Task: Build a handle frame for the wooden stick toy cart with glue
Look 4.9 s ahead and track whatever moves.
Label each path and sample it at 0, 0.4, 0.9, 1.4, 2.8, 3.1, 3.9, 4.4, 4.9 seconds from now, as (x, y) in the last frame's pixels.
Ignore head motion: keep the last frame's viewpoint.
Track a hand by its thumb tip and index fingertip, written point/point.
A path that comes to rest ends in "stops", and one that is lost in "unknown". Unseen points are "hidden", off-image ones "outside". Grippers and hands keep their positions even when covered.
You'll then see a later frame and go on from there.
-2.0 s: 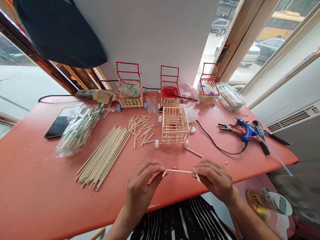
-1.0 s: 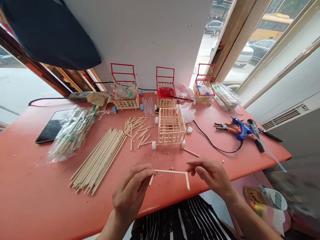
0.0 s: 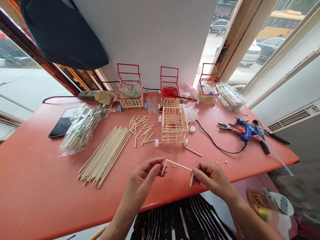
U-shaped wooden stick frame: (179, 165) (178, 171) (178, 172) (180, 169) (182, 170) (187, 171) (183, 169) (181, 174) (181, 174)
blue hot glue gun: (250, 129) (250, 129) (250, 129) (250, 129) (250, 129) (250, 129) (250, 130) (258, 129) (217, 154)
left hand: (160, 164)/(163, 161) (167, 166)/(167, 171) (167, 165)/(168, 172) (162, 169)/(169, 164) (171, 164)/(172, 161) (175, 162)/(176, 161) (174, 161)/(173, 158) stops
right hand: (191, 169)/(193, 180) (189, 173)/(190, 184) (188, 174)/(191, 186) (190, 169)/(195, 180) (222, 139)/(220, 142) (246, 132)/(244, 134) (243, 130)/(246, 140) (253, 136)/(251, 141) (218, 165)/(207, 163)

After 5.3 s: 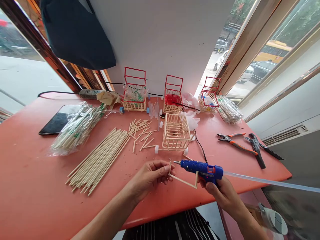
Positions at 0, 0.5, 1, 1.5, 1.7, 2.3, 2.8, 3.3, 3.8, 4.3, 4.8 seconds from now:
U-shaped wooden stick frame: (183, 181) (184, 185) (183, 185) (183, 186) (183, 185) (183, 186) (183, 186) (183, 186) (183, 189) (181, 188) (182, 186)
blue hot glue gun: (204, 170) (203, 171) (202, 171) (202, 171) (202, 171) (202, 171) (201, 172) (202, 171) (203, 172) (241, 146) (245, 145)
left hand: (172, 167)/(173, 169) (173, 169)/(172, 172) (172, 169)/(173, 172) (173, 169)/(173, 172) (173, 170)/(173, 172) (173, 170)/(173, 173) (173, 169)/(173, 172) (173, 170)/(173, 172) (174, 171)/(172, 175) (172, 171)/(171, 173) (173, 170)/(172, 172)
right hand: (205, 182)/(198, 182) (203, 181)/(198, 183) (204, 182)/(200, 184) (204, 182)/(201, 187) (202, 180)/(203, 188) (202, 180)/(201, 187) (202, 181)/(201, 186) (202, 180)/(202, 186) (202, 181)/(201, 185) (245, 152)/(229, 156) (244, 144)/(244, 159)

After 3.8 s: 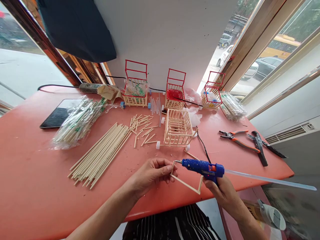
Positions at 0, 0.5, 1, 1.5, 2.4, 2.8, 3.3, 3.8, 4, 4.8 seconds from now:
blue hot glue gun: (206, 168) (245, 143) (248, 142) stops
single wooden stick: (193, 156) (193, 156) (193, 156) (193, 156) (186, 171) stops
right hand: (205, 177)/(203, 181) (250, 150)/(232, 153) (247, 141)/(247, 156) (195, 157)/(196, 155) (183, 172)/(189, 174) (183, 173)/(188, 175) (181, 172)/(187, 175) stops

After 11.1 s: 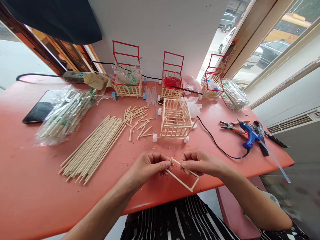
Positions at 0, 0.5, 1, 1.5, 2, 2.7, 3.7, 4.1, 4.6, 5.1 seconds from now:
U-shaped wooden stick frame: (179, 181) (180, 181) (179, 181) (180, 180) (180, 180) (175, 166) stops
single wooden stick: (185, 167) (185, 167) (185, 167) (185, 167) (185, 167) (173, 152) stops
left hand: (174, 163)/(173, 166) (174, 163)/(173, 164) (174, 164)/(173, 165) (174, 163)/(174, 165) (173, 163)/(174, 165) (167, 154)/(166, 156) stops
right hand: (180, 167)/(185, 171) (181, 167)/(186, 171) (179, 167)/(185, 171) (180, 167)/(185, 170) (182, 166)/(185, 170) (175, 152)/(178, 157) stops

